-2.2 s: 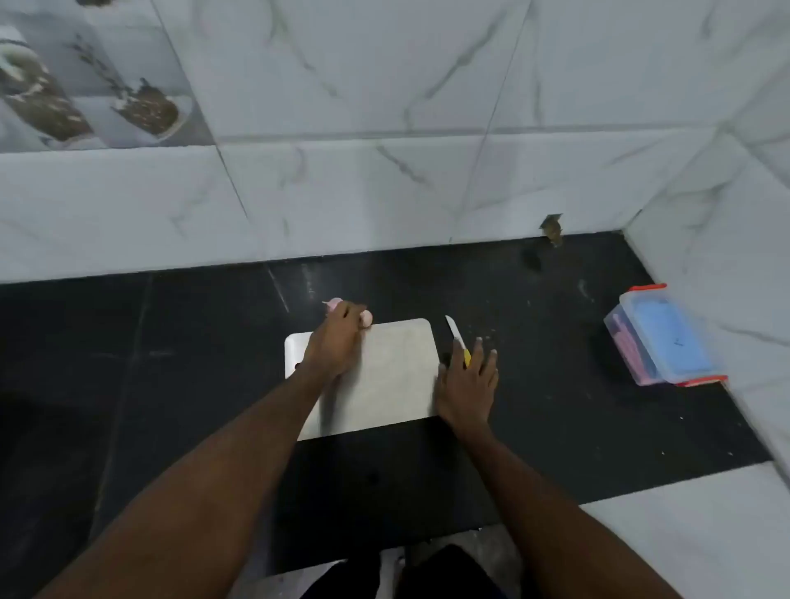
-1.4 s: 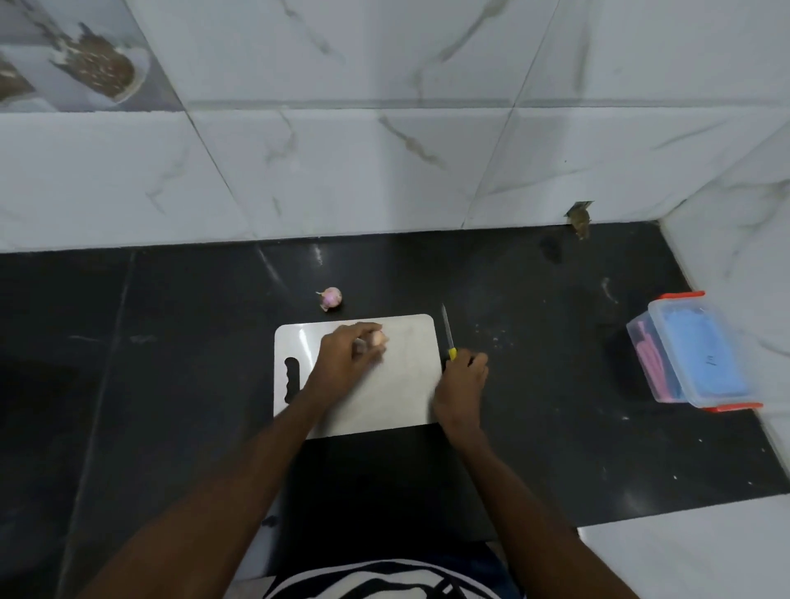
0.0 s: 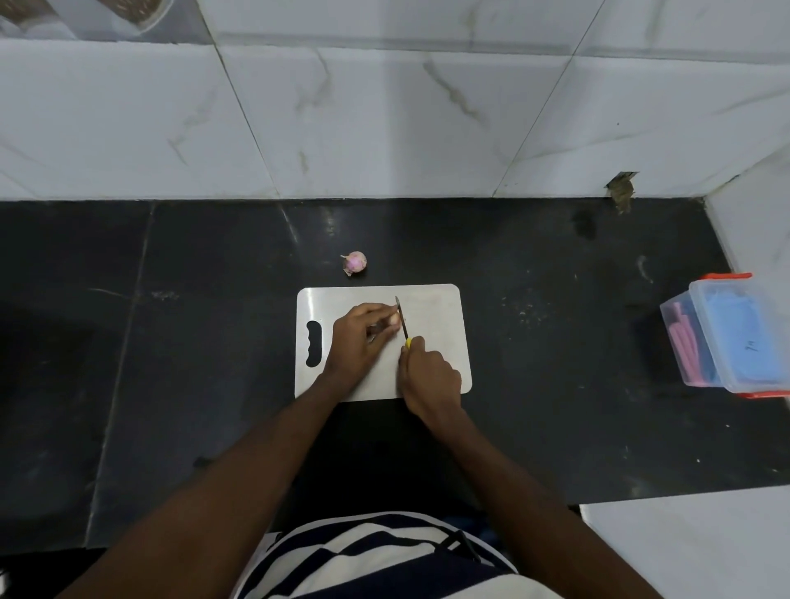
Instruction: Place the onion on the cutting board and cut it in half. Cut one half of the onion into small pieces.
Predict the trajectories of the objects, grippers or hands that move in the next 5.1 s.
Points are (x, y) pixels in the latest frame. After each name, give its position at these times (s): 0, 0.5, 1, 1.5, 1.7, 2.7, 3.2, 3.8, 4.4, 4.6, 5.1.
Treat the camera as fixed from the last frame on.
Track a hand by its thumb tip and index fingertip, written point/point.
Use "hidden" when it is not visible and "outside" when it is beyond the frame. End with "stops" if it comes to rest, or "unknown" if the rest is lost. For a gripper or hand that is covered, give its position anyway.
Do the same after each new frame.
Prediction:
small pale pink onion: (394, 319) (399, 311) (405, 313) (407, 319) (412, 325) (430, 359) (398, 352) (389, 352) (390, 350) (387, 351) (367, 373)
yellow-handled knife: (409, 342) (402, 333) (403, 341) (407, 358) (413, 365) (414, 354) (397, 358) (396, 356) (393, 345) (397, 356) (405, 381)
left hand: (395, 326)/(395, 307) (392, 322)/(390, 305) (390, 322)/(385, 305) (389, 323)/(386, 307) (390, 325)/(385, 309) (391, 338)/(392, 323) (379, 338)/(378, 320) stops
right hand: (407, 346)/(418, 352) (404, 341)/(413, 343) (407, 346)/(414, 347) (419, 378)/(418, 371) (422, 383)/(422, 377) (413, 358)/(423, 359) (397, 363)/(409, 368) (397, 360)/(407, 365) (395, 350)/(405, 356) (397, 358)/(407, 365) (416, 397)/(417, 397)

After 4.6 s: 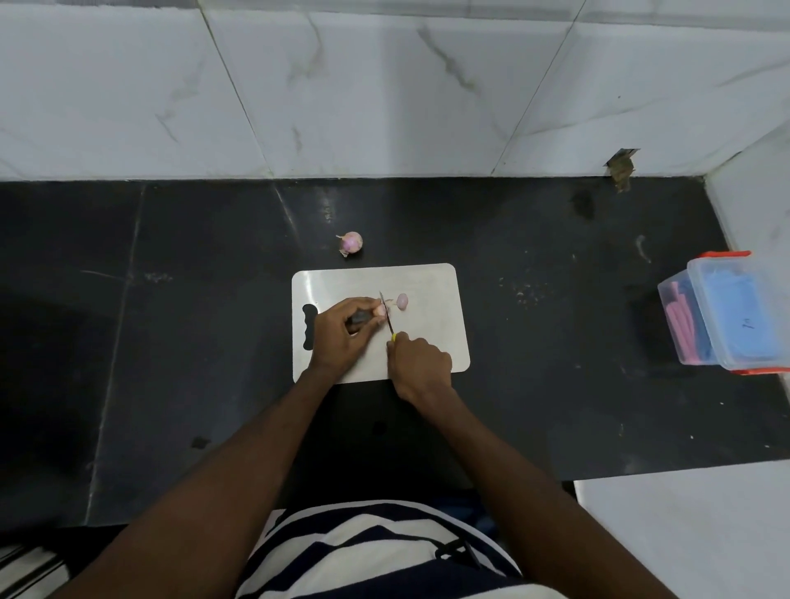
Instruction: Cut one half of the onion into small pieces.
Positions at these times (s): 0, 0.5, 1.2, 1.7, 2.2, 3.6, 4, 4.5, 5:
small pale pink onion: (379, 310) (359, 332) (352, 335) (432, 322) stops
small purple-pink onion: (352, 242) (352, 242) (352, 242) (352, 242) (354, 245) (394, 311) stops
yellow-handled knife: (394, 337) (402, 362) (425, 347) (437, 342) (429, 335) (419, 341) (417, 338) (410, 329) (409, 341)
left hand: (377, 318)/(373, 306) (374, 317)/(369, 305) (377, 320)/(375, 302) (362, 296)/(354, 272) (365, 269)/(360, 237) (402, 323)/(400, 306) (399, 309)/(396, 297) stops
right hand: (393, 339)/(404, 347) (412, 378)/(414, 378) (422, 348)/(430, 367) (434, 343)/(440, 360) (428, 337)/(436, 346) (419, 344)/(427, 353) (416, 339)/(423, 347) (413, 340)/(420, 337) (413, 340)/(421, 339)

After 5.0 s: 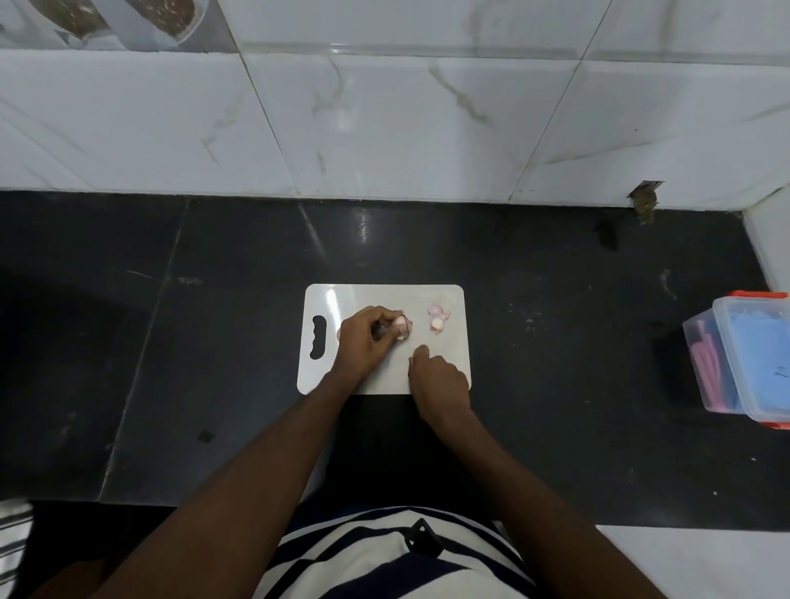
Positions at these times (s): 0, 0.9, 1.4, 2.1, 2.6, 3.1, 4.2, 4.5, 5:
yellow-handled knife: (411, 358) (431, 355) (453, 355) (421, 346) (425, 344) (416, 348) (412, 351) (419, 368) (429, 361)
left hand: (403, 328)/(400, 318) (400, 344)/(396, 318) (404, 327)/(391, 303) (406, 333)/(397, 316) (405, 328)/(400, 303) (403, 329)/(398, 315) (400, 325)/(398, 310) (395, 328)/(390, 310) (389, 340)/(387, 321)
right hand: (415, 358)/(424, 357) (432, 358)/(441, 369) (446, 356)/(465, 308) (419, 351)/(432, 355) (421, 347)/(431, 357) (415, 351)/(427, 358) (411, 355)/(422, 362) (422, 372)/(432, 380) (430, 362)/(442, 369)

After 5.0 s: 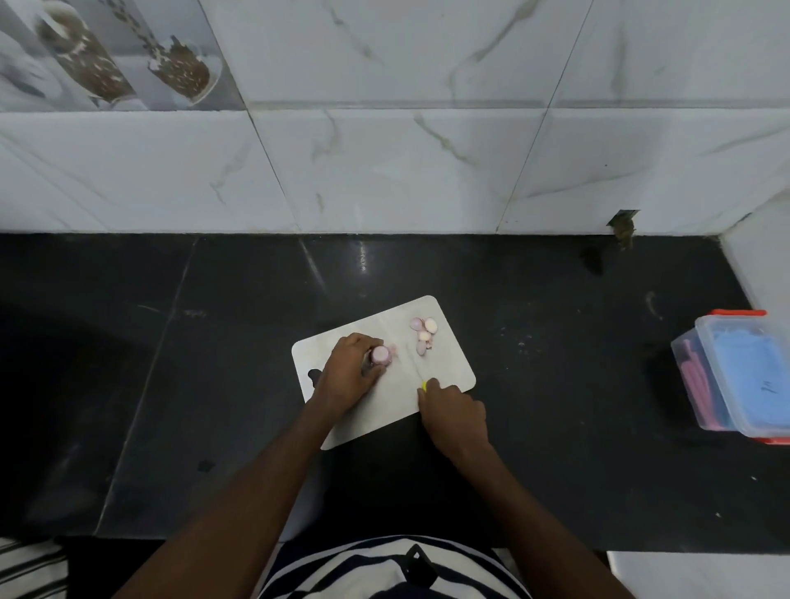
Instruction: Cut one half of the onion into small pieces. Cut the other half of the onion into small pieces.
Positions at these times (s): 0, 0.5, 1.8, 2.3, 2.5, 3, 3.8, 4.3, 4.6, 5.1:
small purple-pink onion: (380, 354) (378, 354) (346, 318) (353, 312) (355, 316) (351, 328) (369, 347) (379, 353) stops
yellow-handled knife: (423, 384) (426, 384) (356, 331) (368, 321) (369, 316) (359, 323) (395, 387) stops
left hand: (384, 364)/(382, 346) (378, 358)/(384, 343) (342, 318)/(351, 305) (351, 321)/(356, 296) (358, 328)/(362, 302) (353, 345)/(358, 313) (355, 340)/(366, 337) (372, 356)/(373, 345) (373, 357)/(370, 347) (372, 352)/(370, 338)
right hand: (424, 385)/(436, 392) (427, 386)/(439, 392) (343, 323)/(353, 352) (360, 317)/(372, 342) (370, 320)/(375, 341) (364, 333)/(374, 343) (405, 350)/(408, 350) (377, 349)/(377, 342) (375, 353)/(376, 340) (382, 347)/(383, 335)

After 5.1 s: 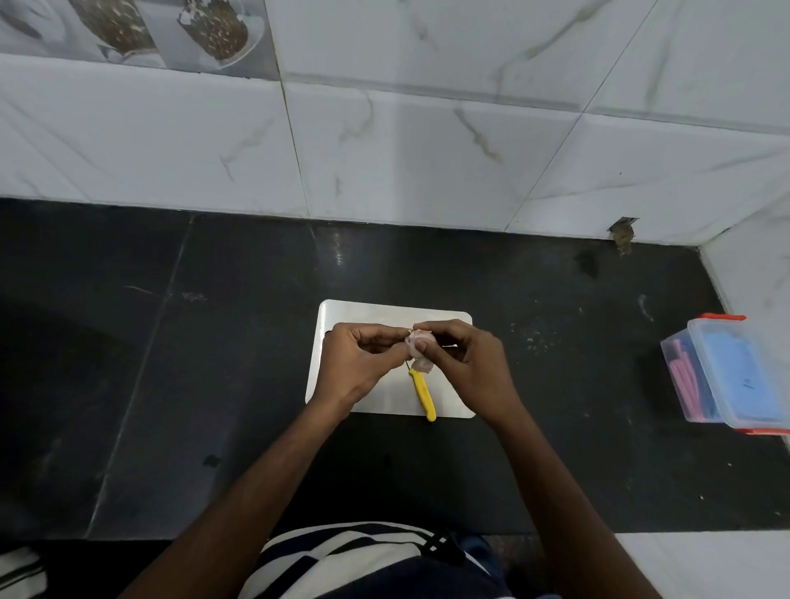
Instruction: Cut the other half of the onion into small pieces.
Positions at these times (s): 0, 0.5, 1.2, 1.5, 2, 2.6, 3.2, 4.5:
small purple-pink onion: (421, 343) (417, 346) (423, 354) (422, 362) (423, 358) (431, 343) (445, 347) (498, 327)
pink onion skin: hidden hidden hidden hidden hidden hidden (436, 356) (452, 353)
left hand: (411, 344)/(406, 330) (407, 341)/(405, 332) (404, 354)/(412, 335) (406, 362)/(405, 348) (410, 354)/(406, 347) (431, 374)/(421, 334) (440, 364)/(427, 350) (458, 356)/(447, 345)
right hand: (422, 339)/(421, 327) (416, 341)/(417, 326) (429, 343)/(419, 345) (427, 353)/(414, 357) (426, 346)/(412, 352) (437, 335)/(424, 340) (445, 351)/(432, 345) (499, 326)/(498, 326)

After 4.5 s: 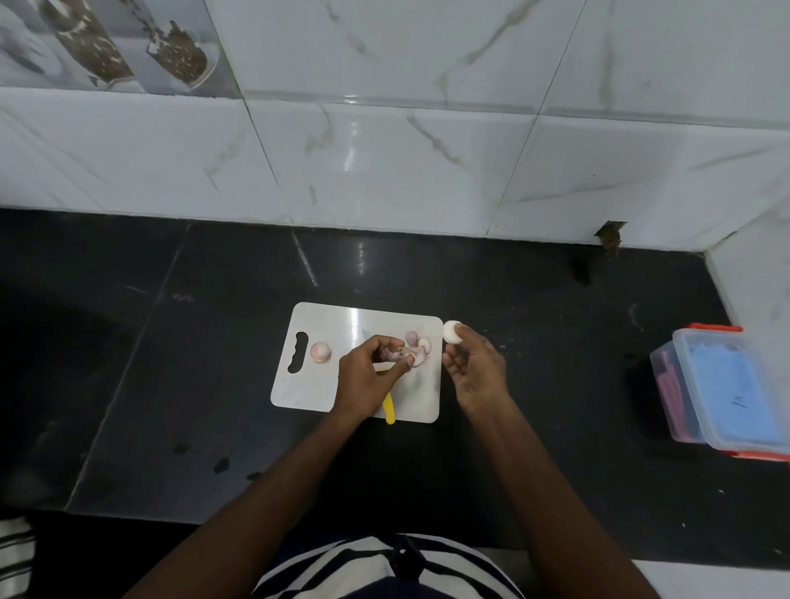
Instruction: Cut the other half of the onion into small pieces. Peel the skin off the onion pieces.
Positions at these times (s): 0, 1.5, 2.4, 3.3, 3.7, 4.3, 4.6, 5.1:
small pale pink onion: (321, 352) (345, 328) (340, 322) (353, 326) (358, 323) (358, 343) (338, 363) (348, 354)
small purple-pink onion: (453, 331) hidden hidden hidden hidden hidden (337, 331) (337, 331)
yellow-handled knife: (388, 400) (388, 400) (378, 376) (386, 326) (376, 326) (382, 331) (393, 362) (372, 378)
pink onion skin: (400, 354) (423, 346) stops
left hand: (410, 358)/(401, 347) (355, 342)/(340, 315) (332, 327)/(339, 321) (356, 331)/(356, 314) (363, 330)/(365, 314) (369, 357)/(368, 331) (341, 359)/(350, 352) (341, 354)/(349, 346)
right hand: (452, 330)/(454, 329) (359, 325)/(358, 315) (375, 386)/(384, 373) (391, 329)/(372, 346) (382, 331)/(370, 360) (392, 332)/(381, 357) (394, 373)/(396, 381) (364, 341)/(355, 344)

